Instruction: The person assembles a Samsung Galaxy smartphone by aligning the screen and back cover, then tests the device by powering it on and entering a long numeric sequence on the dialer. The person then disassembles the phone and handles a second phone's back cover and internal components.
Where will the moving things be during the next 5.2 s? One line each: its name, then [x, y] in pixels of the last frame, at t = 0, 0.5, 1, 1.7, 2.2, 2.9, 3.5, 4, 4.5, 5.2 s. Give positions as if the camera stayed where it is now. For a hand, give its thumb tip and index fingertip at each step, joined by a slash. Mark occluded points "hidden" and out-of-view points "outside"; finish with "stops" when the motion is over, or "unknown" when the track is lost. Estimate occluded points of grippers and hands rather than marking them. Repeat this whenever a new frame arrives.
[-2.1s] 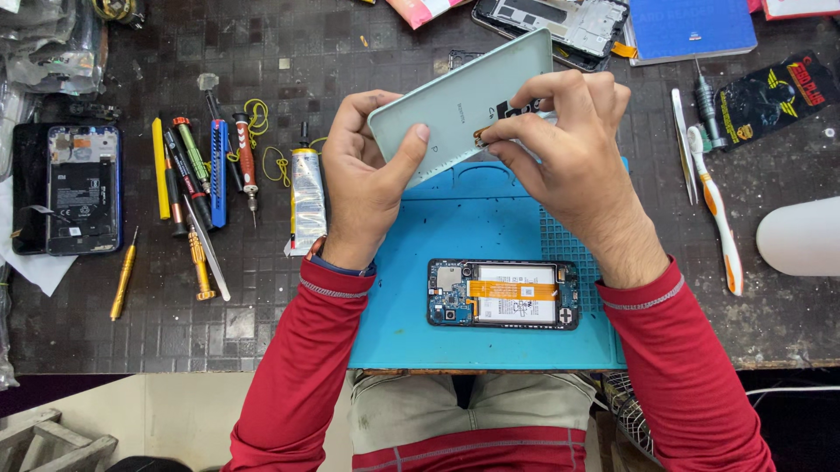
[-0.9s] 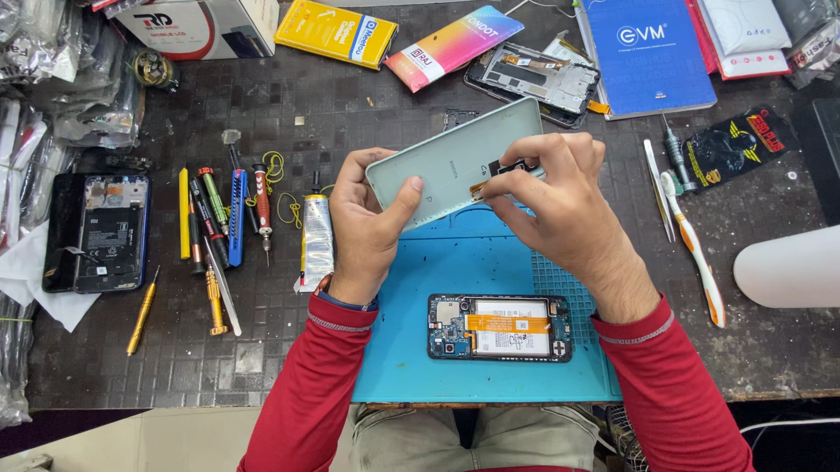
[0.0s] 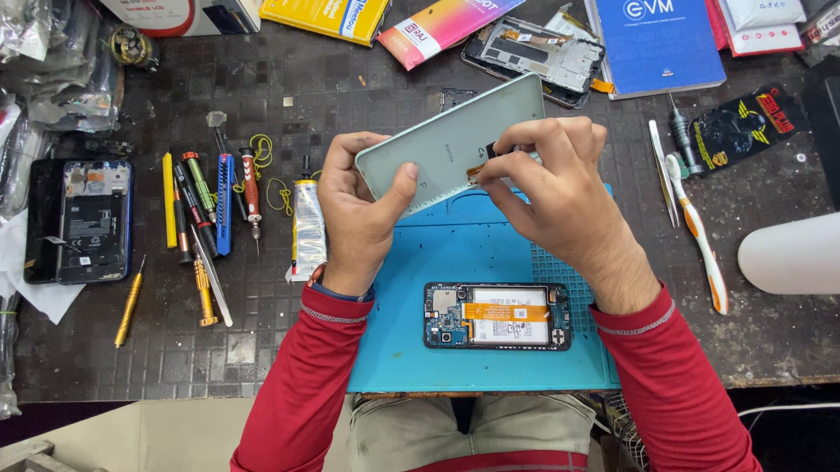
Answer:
pale green phone back cover: [450, 144] [453, 147] [460, 148] [534, 265] [542, 289] [525, 321] [516, 307] [511, 298] [469, 276] [444, 268]
left hand: [413, 167]/[387, 144] [416, 172]/[389, 146] [418, 177]/[392, 155] [486, 240]/[489, 204] [501, 306]/[514, 290] [514, 336]/[515, 298] [501, 332]/[496, 324] [451, 303]/[443, 262] [425, 290]/[424, 274] [405, 283]/[399, 270]
right hand: [489, 184]/[489, 180] [489, 184]/[490, 178] [510, 195]/[524, 167] [576, 305]/[574, 296] [580, 331]/[584, 324] [561, 349]/[576, 349] [561, 340]/[568, 335] [567, 303]/[562, 296] [559, 153]/[555, 141] [448, 155]/[464, 152]

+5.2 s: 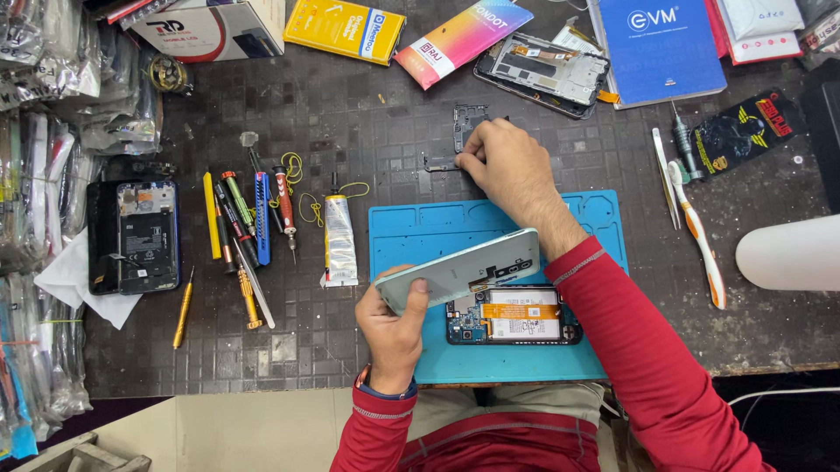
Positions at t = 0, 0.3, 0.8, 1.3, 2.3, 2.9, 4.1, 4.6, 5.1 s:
pale green phone back cover: [458, 270] [459, 271] [465, 276] [487, 274] [500, 284] [508, 290] stops
left hand: [423, 285]/[416, 272] [423, 286]/[416, 273] [426, 285]/[424, 277] [445, 280]/[444, 270] [459, 286]/[457, 273] [466, 289]/[463, 277] stops
right hand: [459, 162]/[475, 158] [460, 159]/[474, 155] [568, 185]/[562, 188] [626, 302]/[612, 296] [566, 336]/[575, 327] [531, 330]/[538, 315] [532, 337]/[529, 315] [530, 335]/[532, 315] [536, 333]/[549, 319]

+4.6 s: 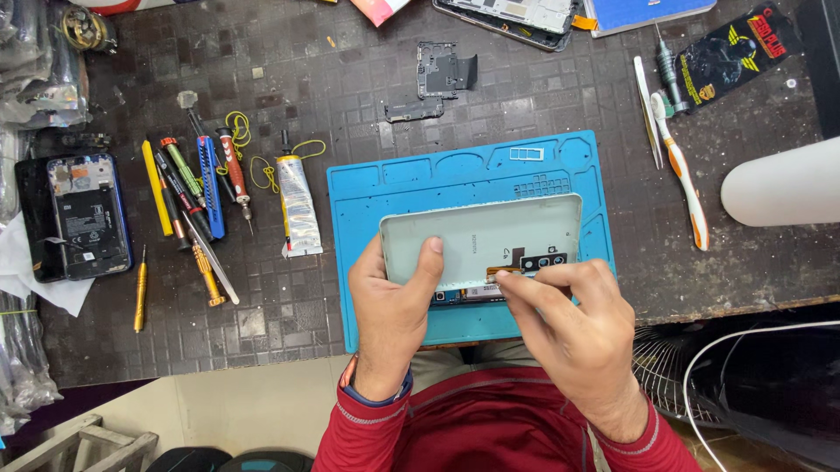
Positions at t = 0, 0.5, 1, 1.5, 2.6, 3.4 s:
pale green phone back cover: [482, 243] [482, 243] [475, 244] [481, 246] [545, 294] [535, 326]
left hand: [437, 242]/[436, 229] [436, 242]/[435, 229] [429, 241]/[432, 229] [432, 247]/[431, 229] [494, 313]/[492, 268] [514, 326]/[506, 298]
right hand: [508, 291]/[507, 272] [515, 289]/[526, 275] [519, 292]/[503, 279] [509, 289]/[522, 284] [622, 309]/[640, 297] [615, 335]/[639, 319]

